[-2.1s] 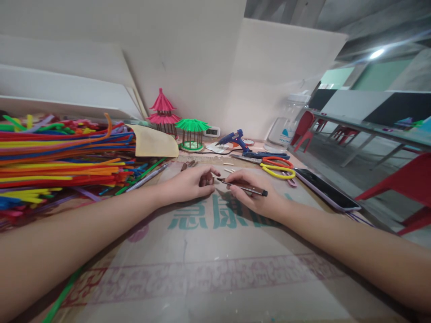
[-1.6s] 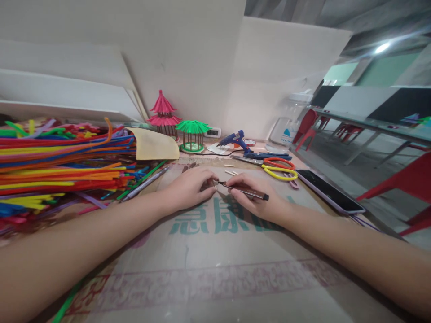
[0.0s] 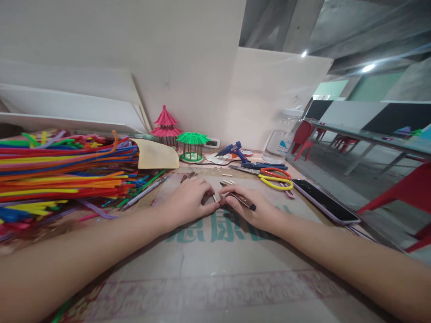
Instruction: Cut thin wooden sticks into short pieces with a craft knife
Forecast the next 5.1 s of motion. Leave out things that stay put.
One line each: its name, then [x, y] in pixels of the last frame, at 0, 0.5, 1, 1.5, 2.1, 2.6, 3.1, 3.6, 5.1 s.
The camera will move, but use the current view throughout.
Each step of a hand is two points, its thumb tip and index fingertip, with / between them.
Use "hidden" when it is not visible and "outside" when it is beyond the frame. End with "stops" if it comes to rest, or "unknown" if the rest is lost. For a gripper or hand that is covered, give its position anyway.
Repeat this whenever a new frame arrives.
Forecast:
brown marker pen: [240, 198] [243, 193] [242, 194] [242, 195] [242, 197] [242, 196] [241, 194] [241, 194] [248, 186]
left hand: [219, 204]/[210, 200] [217, 208]/[213, 202] [218, 209]/[215, 201] [218, 209]/[215, 201] [218, 208]/[215, 198] [218, 208]/[214, 198] [218, 207]/[216, 198] [218, 207]/[215, 199] [216, 202]/[222, 191]
right hand: [227, 200]/[219, 196] [229, 195]/[227, 195] [229, 196]/[226, 197] [229, 200]/[227, 202] [230, 199]/[228, 202] [229, 199]/[227, 201] [228, 195]/[225, 196] [228, 195]/[225, 195] [238, 181]/[231, 186]

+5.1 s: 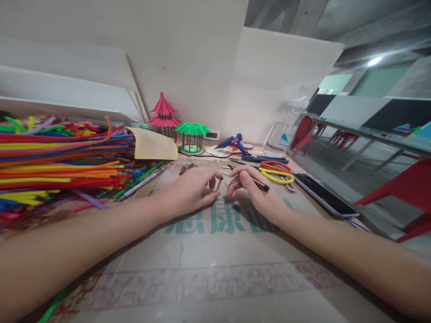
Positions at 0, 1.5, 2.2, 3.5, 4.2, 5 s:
brown marker pen: [249, 178] [242, 187] [240, 189] stops
left hand: [215, 194]/[221, 183] [214, 194]/[217, 183] [213, 194]/[217, 183] [215, 194]/[218, 183] [213, 194]/[222, 185] [218, 197]/[214, 194]
right hand: [239, 172]/[231, 178] [225, 190]/[228, 189] [223, 194]/[226, 193] [226, 191]/[228, 191] [226, 188]/[226, 186] [228, 188]/[225, 190]

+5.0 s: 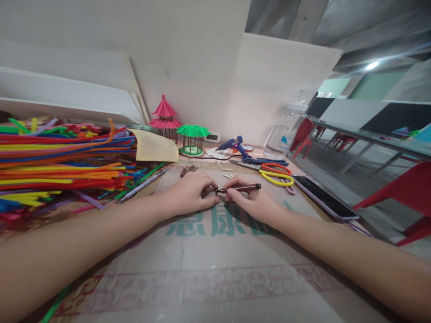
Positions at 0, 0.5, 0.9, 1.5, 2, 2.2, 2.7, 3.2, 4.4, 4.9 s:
brown marker pen: [239, 188] [239, 188] [239, 188] [239, 188] [239, 188] [240, 189] [240, 187] [243, 181] [249, 179] [248, 187]
left hand: [219, 199]/[215, 196] [217, 199]/[214, 195] [217, 199]/[214, 195] [217, 199]/[215, 194] [217, 199]/[214, 194] [216, 199]/[213, 194] [217, 198]/[214, 193] [219, 201]/[222, 188] [217, 198]/[219, 187] [215, 198]/[217, 187]
right hand: [229, 190]/[225, 192] [228, 191]/[225, 191] [228, 189]/[225, 190] [228, 191]/[226, 190] [228, 191]/[226, 190] [227, 191]/[225, 189] [228, 189]/[225, 188] [229, 189]/[230, 183] [243, 174]/[230, 171] [234, 185]/[237, 185]

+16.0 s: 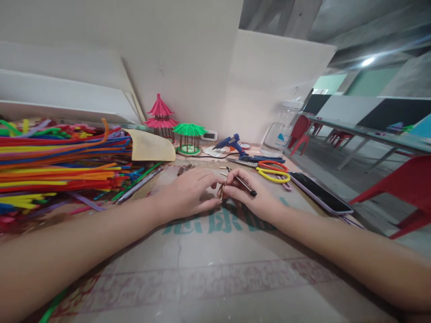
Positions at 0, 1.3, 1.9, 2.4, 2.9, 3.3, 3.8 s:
left hand: [219, 200]/[223, 188] [212, 195]/[215, 186] [212, 195]/[216, 185] [215, 202]/[217, 195] [212, 195]/[222, 199] stops
right hand: [223, 187]/[230, 185] [224, 194]/[227, 191] [224, 195]/[227, 192] [225, 188]/[224, 187] [229, 174]/[230, 179] [226, 190]/[232, 193] [223, 193]/[227, 194]

